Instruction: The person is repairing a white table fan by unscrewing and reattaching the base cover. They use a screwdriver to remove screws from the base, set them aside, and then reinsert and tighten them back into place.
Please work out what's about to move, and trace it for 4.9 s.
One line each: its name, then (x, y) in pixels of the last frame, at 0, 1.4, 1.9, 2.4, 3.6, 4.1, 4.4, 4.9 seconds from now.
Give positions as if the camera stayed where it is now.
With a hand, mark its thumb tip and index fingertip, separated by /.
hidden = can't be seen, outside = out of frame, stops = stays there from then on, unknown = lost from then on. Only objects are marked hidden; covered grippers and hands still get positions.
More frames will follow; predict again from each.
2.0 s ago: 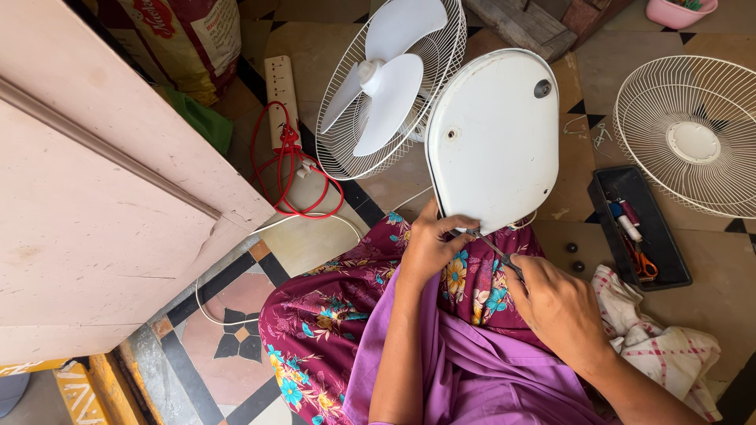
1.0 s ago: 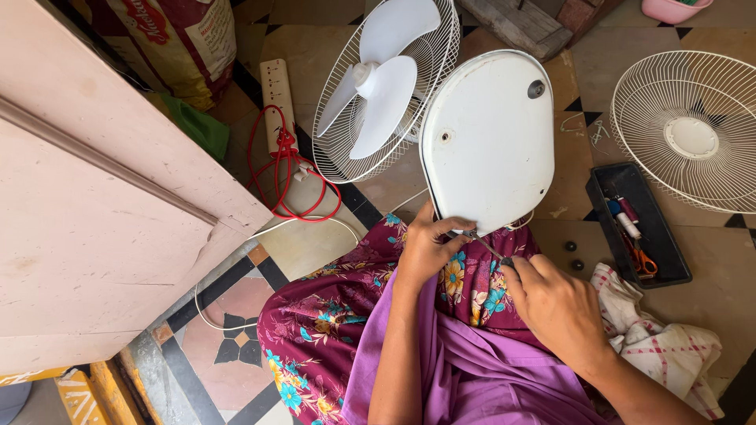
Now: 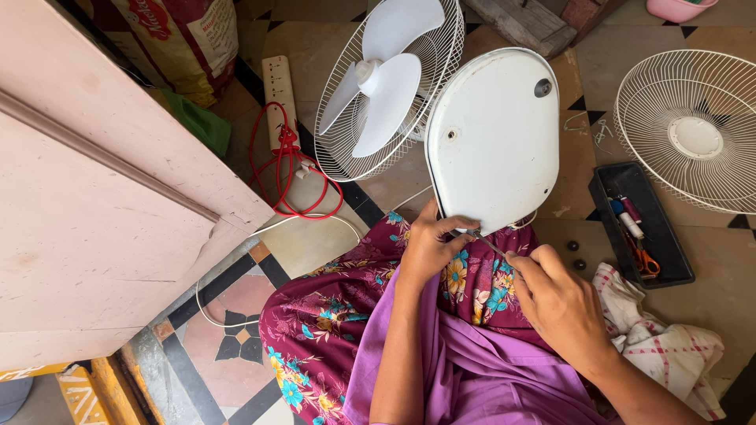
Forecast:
right hand: (516, 278)/(513, 259) (508, 270)/(515, 257) (516, 276)/(521, 263) (511, 267)/(518, 249) (520, 273)/(520, 247) (513, 281)/(515, 258) (507, 275)/(519, 262) (515, 270)/(522, 246)

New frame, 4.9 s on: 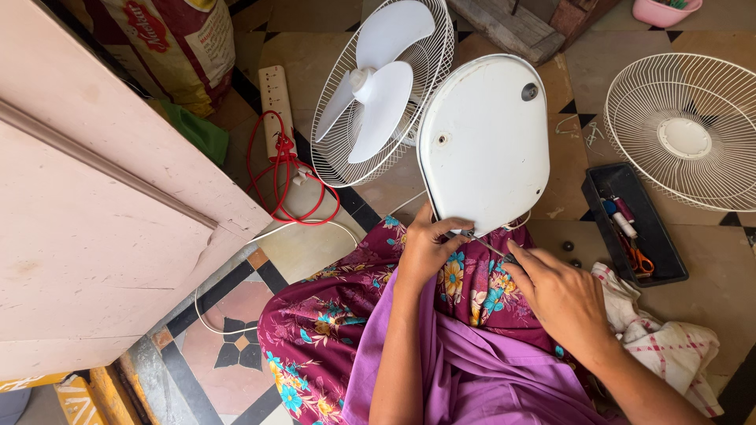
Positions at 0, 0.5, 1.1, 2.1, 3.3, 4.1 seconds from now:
white table fan: (457, 137) (459, 138) (454, 140) (463, 143) (469, 133) (479, 130)
black-handled screwdriver: (507, 259) (492, 261) (491, 260) (597, 171) (568, 255) (587, 249)
black rubber foot with screw: (467, 234) (467, 234) (463, 234) (476, 248) stops
left hand: (465, 242)/(469, 222) (467, 243)/(469, 223) (462, 241)/(467, 222) (472, 247)/(425, 181) (491, 204)/(427, 159) (485, 199)/(430, 161)
right hand: (508, 270)/(514, 246) (516, 289)/(496, 255) (491, 269)/(493, 251) (585, 174)/(587, 169) (562, 264)/(573, 252) (569, 250)/(576, 245)

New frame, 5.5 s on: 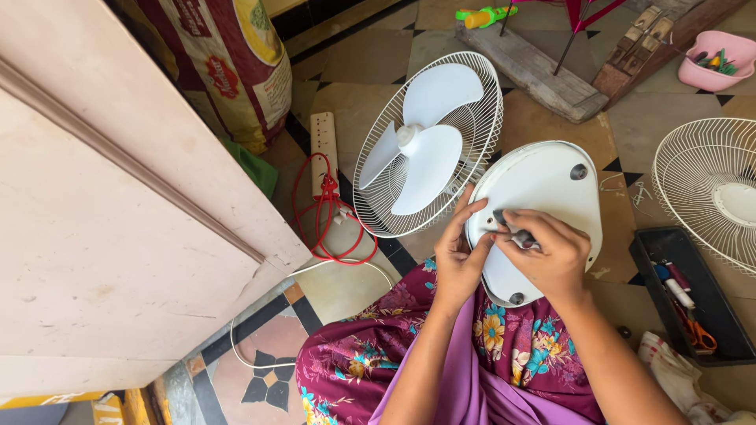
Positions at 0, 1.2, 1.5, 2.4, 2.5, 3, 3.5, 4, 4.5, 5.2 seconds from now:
black-handled screwdriver: (520, 236) (526, 235) (573, 225) (536, 258) (535, 256) (529, 256) (526, 257) (532, 256) (530, 254) (536, 251)
left hand: (493, 236)/(485, 202) (497, 233)/(491, 219) stops
right hand: (505, 228)/(513, 215) (507, 240)/(508, 219) (581, 260)/(584, 225) (550, 276)/(553, 266) (548, 274)/(551, 265) (541, 279)/(541, 270) (536, 271)/(542, 259) (544, 269)/(551, 259) stops

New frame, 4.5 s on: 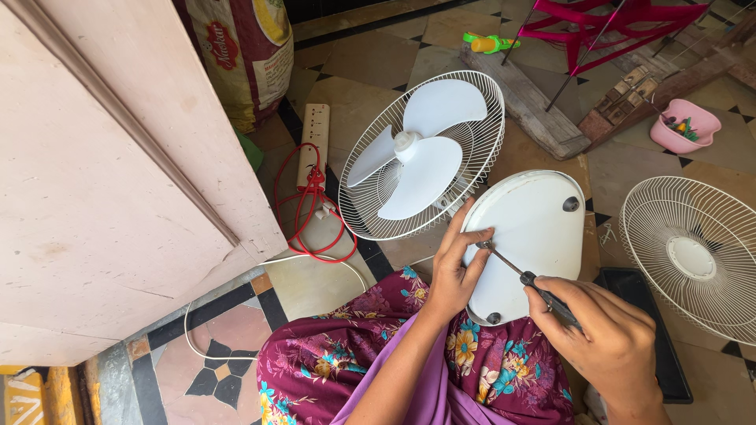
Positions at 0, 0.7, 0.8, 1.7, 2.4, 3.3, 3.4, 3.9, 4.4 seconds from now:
black-handled screwdriver: (527, 277) (533, 276) (532, 277) (533, 277) (534, 276) (542, 273) (539, 276) (533, 275) (529, 276)
right hand: (536, 292)/(549, 281) (541, 293)/(547, 283) (542, 296)/(548, 284) (541, 297)/(543, 278) (543, 294)/(543, 276) (553, 293)/(552, 270) (552, 297)/(547, 275) (546, 300)/(538, 277) (541, 295)/(543, 274)

